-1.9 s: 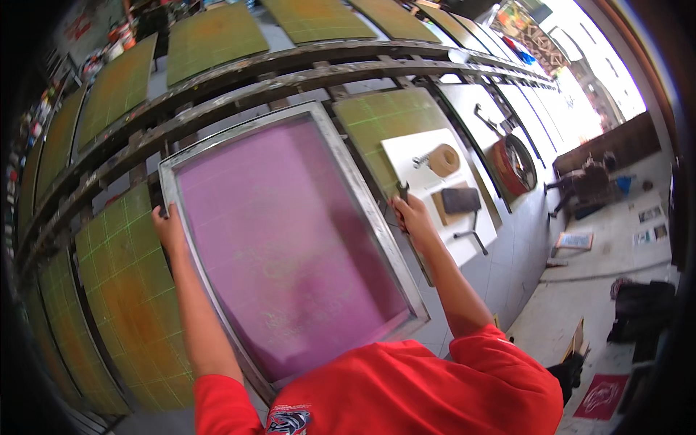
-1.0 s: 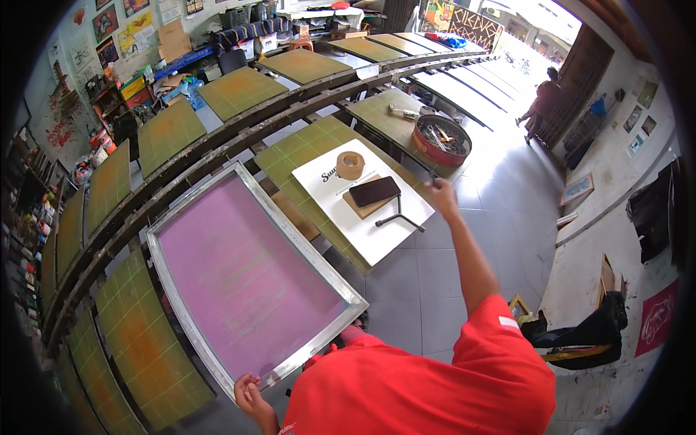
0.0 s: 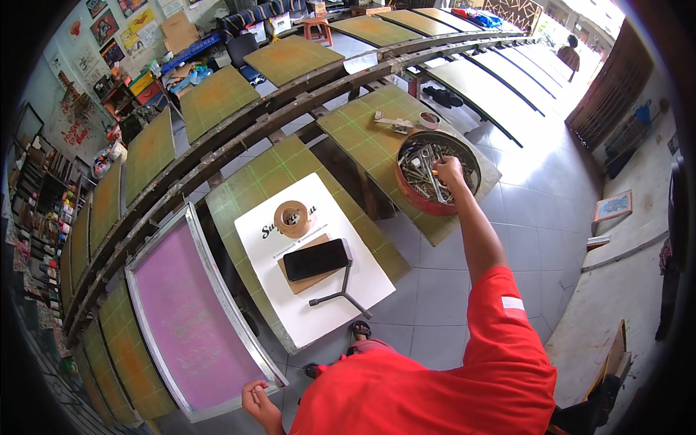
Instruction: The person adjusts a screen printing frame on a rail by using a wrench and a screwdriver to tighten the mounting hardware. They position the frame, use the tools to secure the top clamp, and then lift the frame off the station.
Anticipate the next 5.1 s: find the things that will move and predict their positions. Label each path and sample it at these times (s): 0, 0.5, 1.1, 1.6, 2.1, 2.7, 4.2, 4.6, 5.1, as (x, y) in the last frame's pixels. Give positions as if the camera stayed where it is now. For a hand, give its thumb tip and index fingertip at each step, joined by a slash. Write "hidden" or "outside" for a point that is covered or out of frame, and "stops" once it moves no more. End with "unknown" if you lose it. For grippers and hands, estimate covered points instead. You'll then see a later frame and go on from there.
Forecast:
small dark open-end wrench: hidden hidden hidden (421, 112) (436, 135) (402, 128) (177, 370) (180, 341) (142, 294)
slotted metal bracket: (383, 119) (383, 119) (383, 119) (383, 119) (383, 119) hidden (220, 353) (206, 332) (178, 308)
left hand: (256, 386)/(260, 382) (266, 383)/(271, 381) (286, 421)/(282, 420) (282, 395)/(279, 394) (281, 389)/(280, 388) outside (184, 386)/(178, 372) (171, 360)/(175, 355) (146, 308)/(150, 305)
right hand: (432, 164)/(436, 167) (450, 160)/(453, 160) (405, 125)/(404, 125) (423, 120)/(425, 112) (431, 142)/(436, 133) (405, 127)/(407, 126) (178, 377)/(182, 378) (179, 347)/(182, 351) (141, 299)/(145, 298)

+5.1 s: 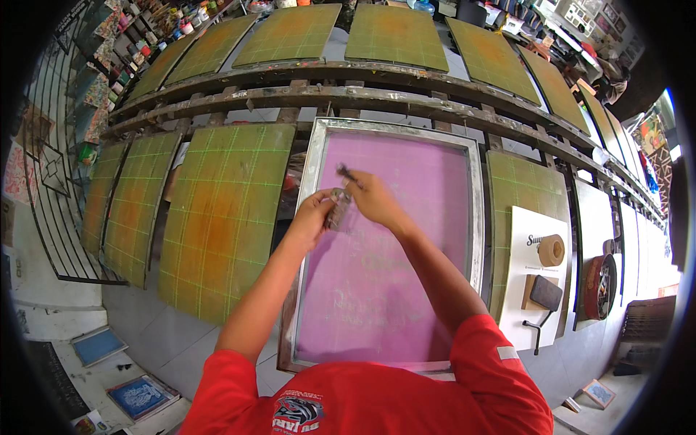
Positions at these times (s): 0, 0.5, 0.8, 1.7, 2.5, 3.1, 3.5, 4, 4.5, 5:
small dark open-end wrench: (348, 175) (415, 189) (472, 172) (490, 144) (483, 138) (484, 136) (498, 138) (496, 144) (494, 142) (492, 136)
slotted metal bracket: (337, 209) (373, 163) (456, 164) (471, 149) (472, 150) (472, 150) (481, 150) (481, 155) (476, 148) (471, 148)
left hand: (334, 195)/(342, 195) (364, 152)/(366, 154) (453, 161)/(453, 158) (379, 206)/(379, 200) (376, 203)/(376, 200) (377, 205)/(375, 200) (377, 205)/(375, 200) (398, 198)/(393, 189) (469, 159)/(474, 136) (467, 157)/(472, 136)
right hand: (346, 182)/(344, 182) (402, 191)/(405, 183) (460, 172)/(463, 163) (480, 148)/(480, 150) (477, 143)/(479, 137) (476, 142)/(478, 138) (485, 136)/(486, 136) stops

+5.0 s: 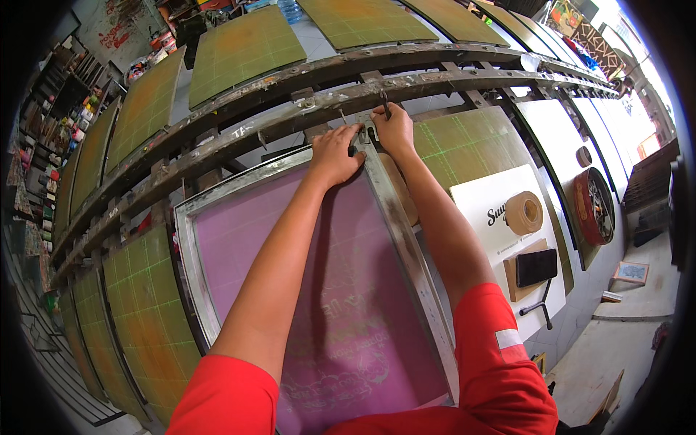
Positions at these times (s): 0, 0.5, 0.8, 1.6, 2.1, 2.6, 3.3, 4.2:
small dark open-end wrench: (386, 108) (380, 113) (384, 115) (378, 115) (378, 117) (369, 123) (378, 120) (387, 115)
left hand: (362, 155)/(358, 124) (367, 154)/(358, 128) (369, 138)/(353, 121) (374, 148)/(355, 119) (380, 151)/(357, 122) (384, 155)/(358, 131) (372, 156)/(348, 122) (366, 156)/(351, 120)
right hand: (373, 116)/(377, 113) (363, 125)/(371, 118) (367, 124)/(379, 121) (364, 126)/(377, 131) (367, 129)/(376, 121) (367, 131)/(366, 123) (372, 126)/(372, 121) (374, 128)/(380, 124)

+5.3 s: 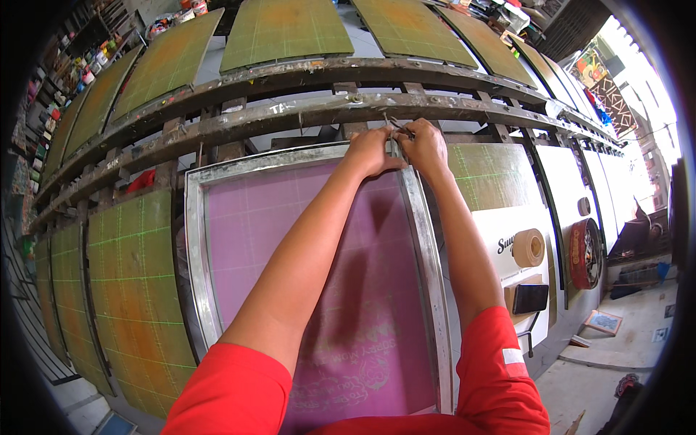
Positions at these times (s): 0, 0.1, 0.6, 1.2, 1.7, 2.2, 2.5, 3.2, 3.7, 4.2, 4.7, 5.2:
small dark open-end wrench: (402, 128) (400, 128) (392, 129) (415, 130) (408, 132) (399, 133) (392, 134) (385, 133) (381, 132) (374, 136) (353, 130) (361, 144)
slotted metal bracket: (393, 146) (391, 147) (391, 148) (393, 148) (394, 147) (387, 147) (381, 148) (374, 151) (379, 153) (374, 140) (353, 136) (360, 142)
left hand: (400, 168)/(388, 130) (400, 167)/(389, 130) (401, 170)/(390, 138) (395, 167)/(380, 133) (397, 167)/(381, 130) (386, 170)/(374, 133) (382, 171)/(369, 135) (373, 174)/(363, 131) (256, 243)/(228, 208) (227, 245)/(203, 228) stops
right hand: (396, 135)/(402, 133) (395, 135)/(401, 133) (392, 136)/(398, 134) (404, 137)/(407, 135) (402, 138)/(405, 135) (397, 138)/(399, 133) (390, 139)/(392, 134) (384, 141)/(388, 135) (390, 136)/(392, 133) (363, 144)/(380, 131) (346, 142)/(359, 129) (352, 152)/(375, 142)

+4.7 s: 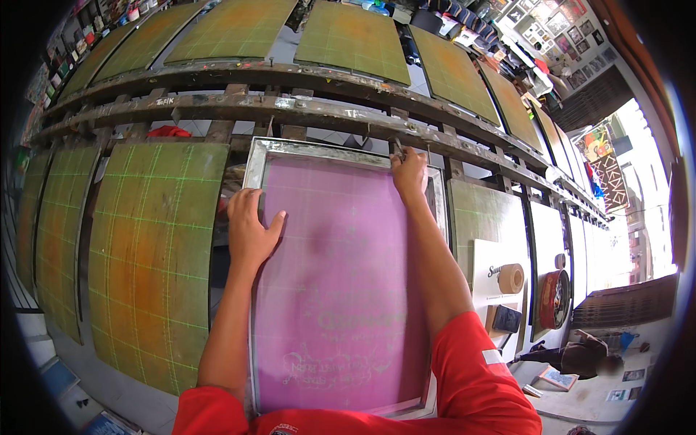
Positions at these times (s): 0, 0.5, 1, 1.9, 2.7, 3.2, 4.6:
aluminium screen printing frame with pink mesh: (346, 277) (345, 277) (343, 281) (347, 280) (344, 281) (343, 278) (345, 261)
small dark open-end wrench: (400, 150) (404, 164) (363, 158) (370, 158) (359, 159) (362, 158) (365, 159)
slotted metal bracket: (399, 156) (404, 162) (360, 158) (368, 155) (355, 154) (353, 150) (351, 145)
left hand: (278, 213)/(260, 191) (275, 212)/(258, 190) (275, 212)/(257, 191) (278, 211)/(258, 190) (275, 212)/(257, 191) (283, 208)/(263, 183) (342, 161)/(343, 127)
right hand: (393, 159)/(405, 151) (396, 168)/(415, 165) (351, 167)/(376, 153) (356, 165)/(380, 163) (344, 168)/(369, 154) (349, 169)/(365, 151) (357, 160)/(366, 148)

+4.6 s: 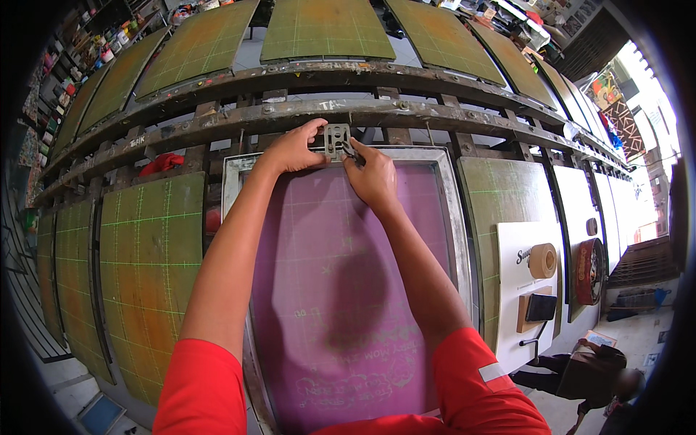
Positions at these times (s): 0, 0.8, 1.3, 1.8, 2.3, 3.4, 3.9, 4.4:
small dark open-end wrench: (355, 154) (362, 153) (348, 146) (346, 145) (348, 144) stops

